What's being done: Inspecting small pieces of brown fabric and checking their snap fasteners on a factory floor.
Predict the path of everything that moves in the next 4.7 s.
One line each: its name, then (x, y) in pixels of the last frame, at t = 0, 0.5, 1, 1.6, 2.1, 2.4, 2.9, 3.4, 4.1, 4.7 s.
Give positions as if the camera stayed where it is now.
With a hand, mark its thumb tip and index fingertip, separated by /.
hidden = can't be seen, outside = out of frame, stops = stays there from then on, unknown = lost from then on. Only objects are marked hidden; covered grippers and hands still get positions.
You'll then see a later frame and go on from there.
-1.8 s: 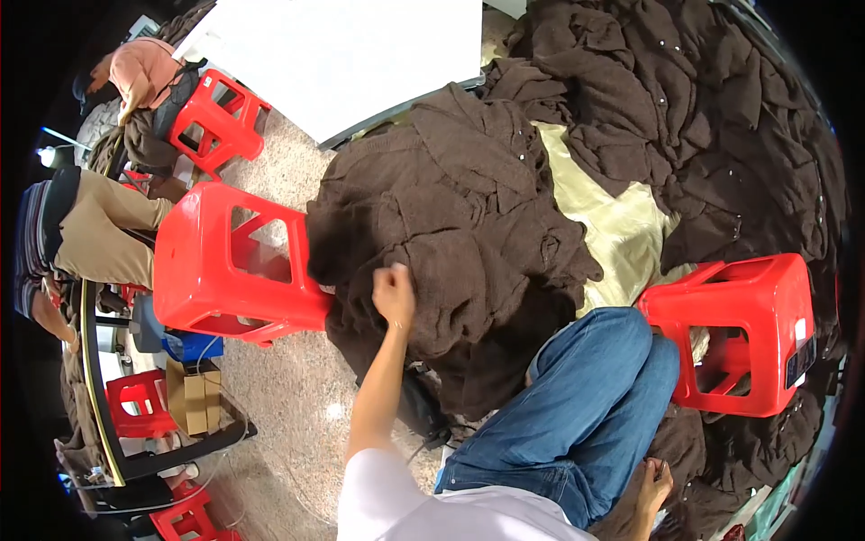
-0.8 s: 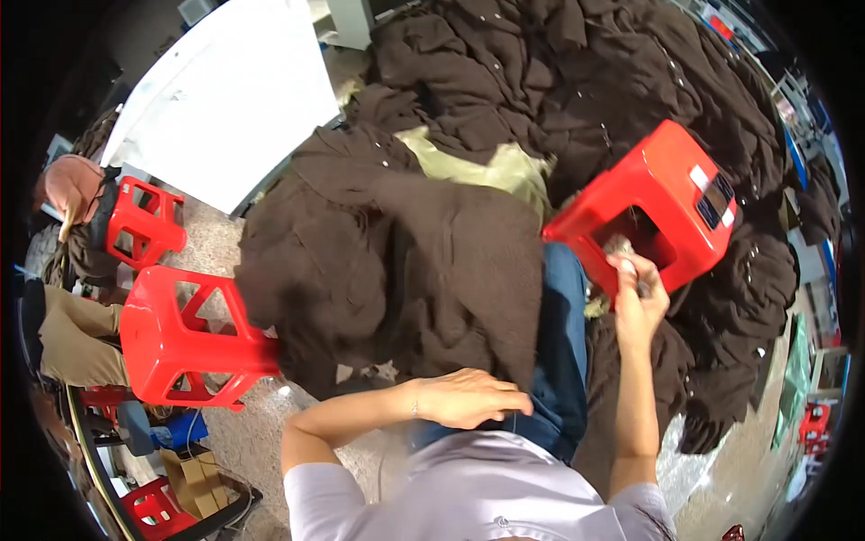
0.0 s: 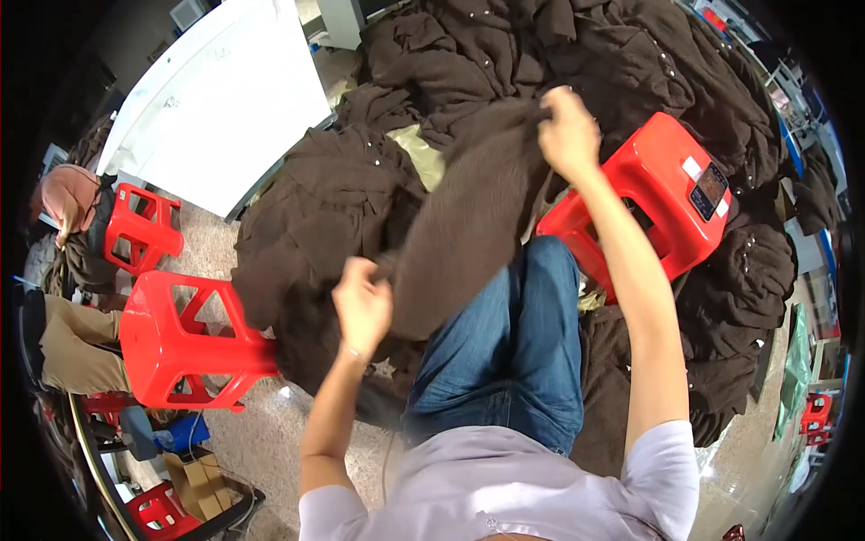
brown knit cardigan with buttons: (466, 216) (489, 290) (491, 302) (483, 284) (487, 285) (491, 283) (492, 284) (491, 286) (506, 285) (505, 284)
small metal thread snips: (622, 338) (617, 359) (600, 331) (617, 300) (583, 345) (558, 355) (542, 360) (540, 357) (516, 357) (513, 354)
left hand: (381, 287)/(372, 274) (380, 347)/(376, 334) (389, 320)/(406, 315) (438, 353)/(420, 319) (419, 341)/(419, 336) (412, 339)/(412, 341) (403, 345)/(406, 348) (390, 347)/(393, 351) (451, 345)/(451, 343) (425, 346)/(429, 348)
right hand: (549, 122)/(549, 105) (607, 354)/(611, 352) (586, 332)/(594, 319) (607, 292)/(613, 288) (561, 340)/(562, 336) (538, 352)/(538, 348) (524, 354)/(522, 352) (527, 350)/(519, 353) (526, 351)/(502, 358) (523, 346)/(502, 362)

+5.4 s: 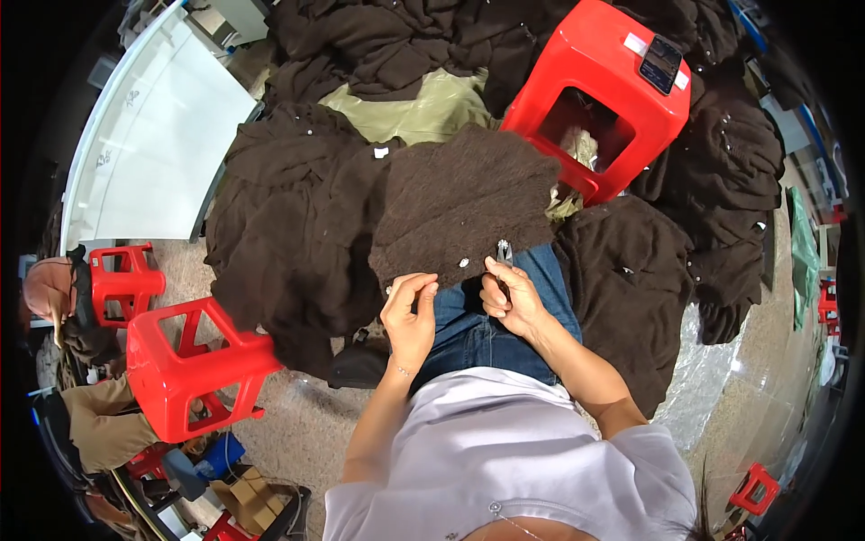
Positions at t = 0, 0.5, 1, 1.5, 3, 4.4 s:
brown knit cardigan with buttons: (459, 203) (461, 203) (463, 201) (467, 201) (440, 211) (438, 209)
small metal thread snips: (504, 261) (504, 265) (505, 263) (526, 278) (512, 266) (432, 298)
left hand: (432, 284)/(432, 277) (448, 276)/(447, 268) (447, 277)/(447, 269) (443, 279)/(445, 270) (398, 297)/(398, 286) (409, 298)/(403, 296)
right hand: (492, 257)/(500, 281) (493, 261)/(502, 287) (490, 270)/(503, 288) (534, 251)/(519, 261) (493, 269)/(488, 284) (418, 298)/(416, 294)

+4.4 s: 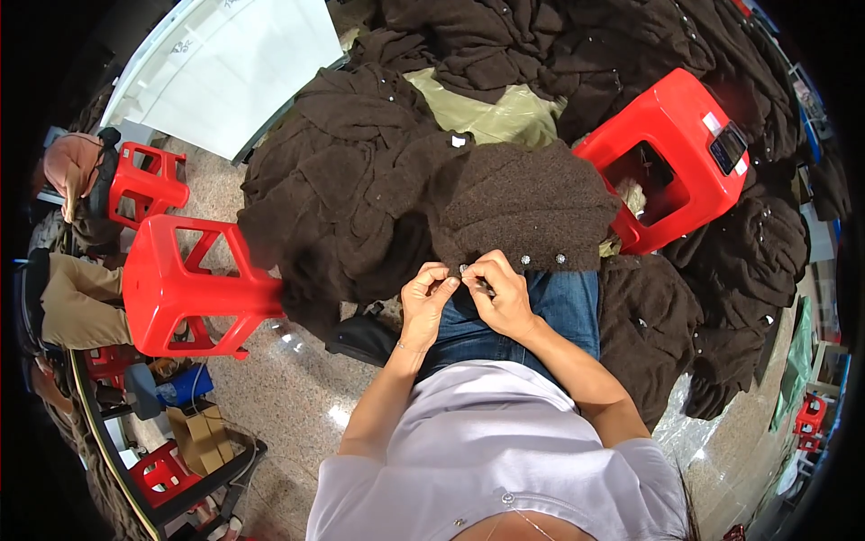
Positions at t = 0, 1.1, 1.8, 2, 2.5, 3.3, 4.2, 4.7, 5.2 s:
small metal thread snips: (484, 285) (514, 305) (487, 297) (521, 314) (668, 332) (639, 242) hidden hidden hidden
left hand: (457, 280)/(452, 277) (427, 270)/(424, 266) (483, 265)/(471, 235) (467, 237)/(454, 221) (435, 230)/(429, 223) (416, 263)/(412, 254) (417, 291)/(418, 278) (426, 296)/(420, 288) (427, 305)/(421, 293)
right hand: (469, 282)/(471, 277) (496, 302)/(505, 305) (492, 294)/(472, 273) (514, 306)/(491, 282) (624, 323)/(637, 289) (620, 241)/(621, 231) (583, 282)/(581, 260) (582, 276)/(583, 249) (576, 277)/(580, 239)

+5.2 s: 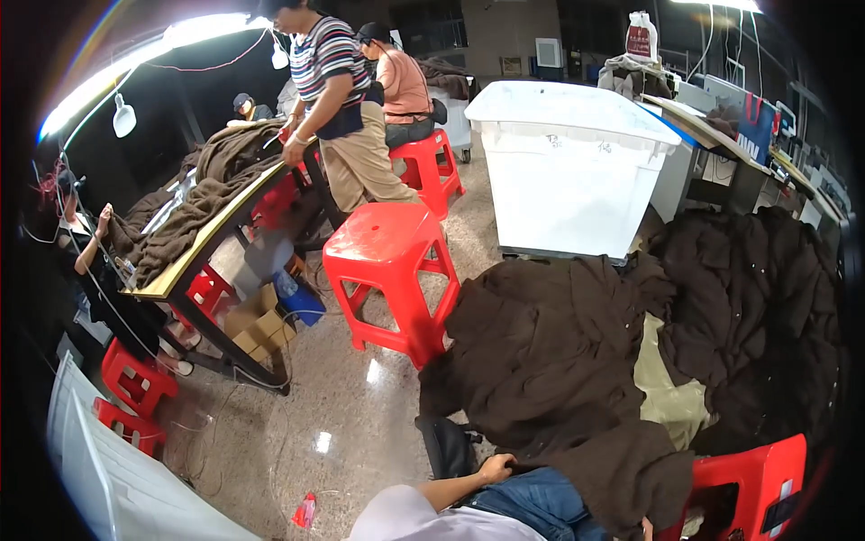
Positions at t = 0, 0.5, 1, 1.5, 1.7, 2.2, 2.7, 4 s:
brown knit cardigan with buttons: (622, 471) (621, 468) (670, 466) hidden hidden hidden outside outside
left hand: (510, 471)/(515, 461) (507, 440)/(508, 436) (617, 336)/(630, 329) unknown
right hand: (617, 539)/(643, 518) (626, 538)/(637, 523) outside unknown

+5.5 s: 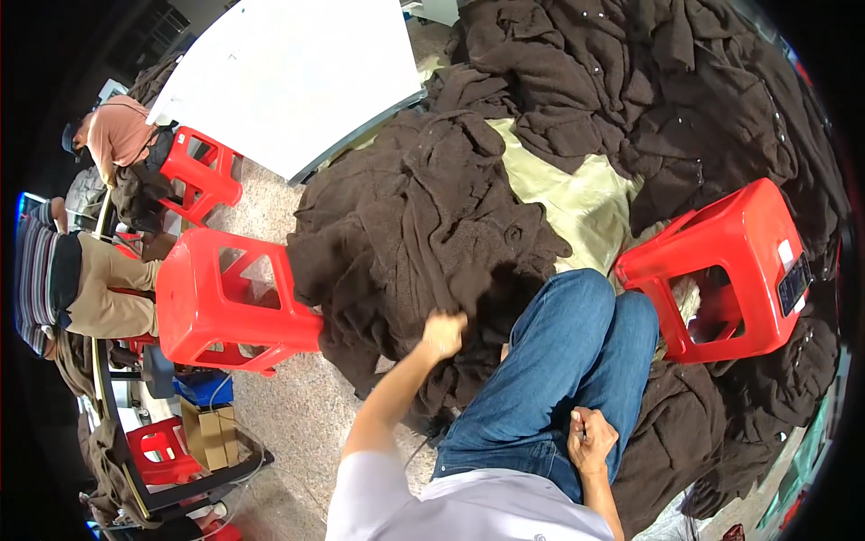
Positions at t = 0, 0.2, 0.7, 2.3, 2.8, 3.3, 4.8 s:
small metal thread snips: (580, 426) (572, 428) (574, 430) hidden hidden hidden (601, 435)
brown knit cardigan with buttons: (439, 250) (432, 263) (459, 225) (470, 240) (618, 140) (531, 315) (567, 318)
left hand: (459, 335)/(459, 324) (435, 431)/(435, 424) (463, 243)/(439, 228) (361, 83)/(399, 74) unknown
right hand: (576, 413)/(580, 414) (571, 415)/(574, 416) (570, 417)/(573, 417) (642, 225)/(647, 220) unknown

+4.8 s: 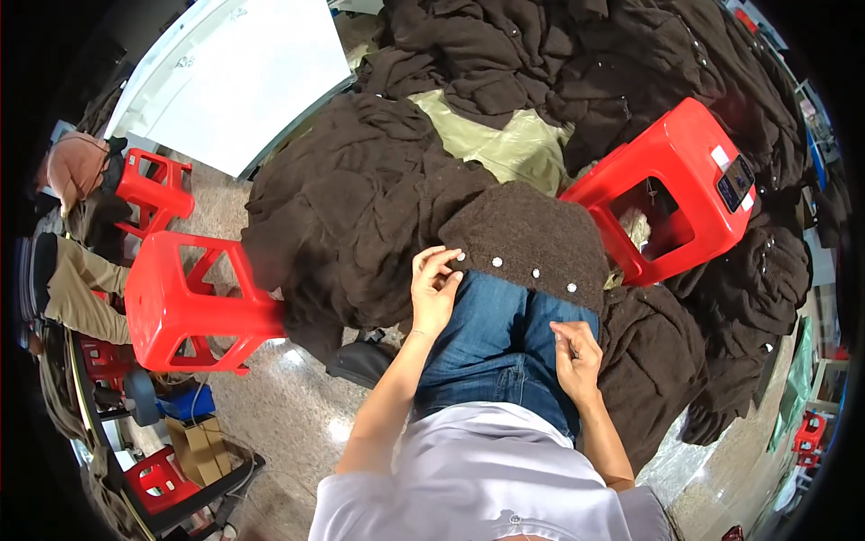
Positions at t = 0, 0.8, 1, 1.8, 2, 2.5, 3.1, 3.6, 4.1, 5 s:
small metal thread snips: (568, 346) (469, 273) (454, 277) (457, 288) (456, 288) (456, 292) (454, 291) (458, 319) (492, 290) (525, 320)
brown knit cardigan with buttons: (507, 237) (518, 237) (518, 238) (523, 240) (523, 240) (523, 241) (524, 240) (530, 239) (533, 238) (543, 239)
left hand: (462, 274)/(458, 252) (439, 269)/(440, 266) (435, 272)/(435, 270) (440, 285)/(442, 285) (439, 286)/(440, 285) (439, 288)/(439, 286) (438, 289)/(439, 290) (424, 280)/(422, 274) (470, 277)/(470, 274) (499, 283)/(500, 274)
right hand: (562, 336)/(556, 326) (481, 270)/(466, 290) (465, 272)/(455, 295) (463, 278)/(455, 303) (464, 278)/(456, 303) (463, 281)/(454, 306) (462, 279)/(454, 303) (467, 306)/(461, 334) (503, 282)/(488, 305) (533, 315)/(516, 334)

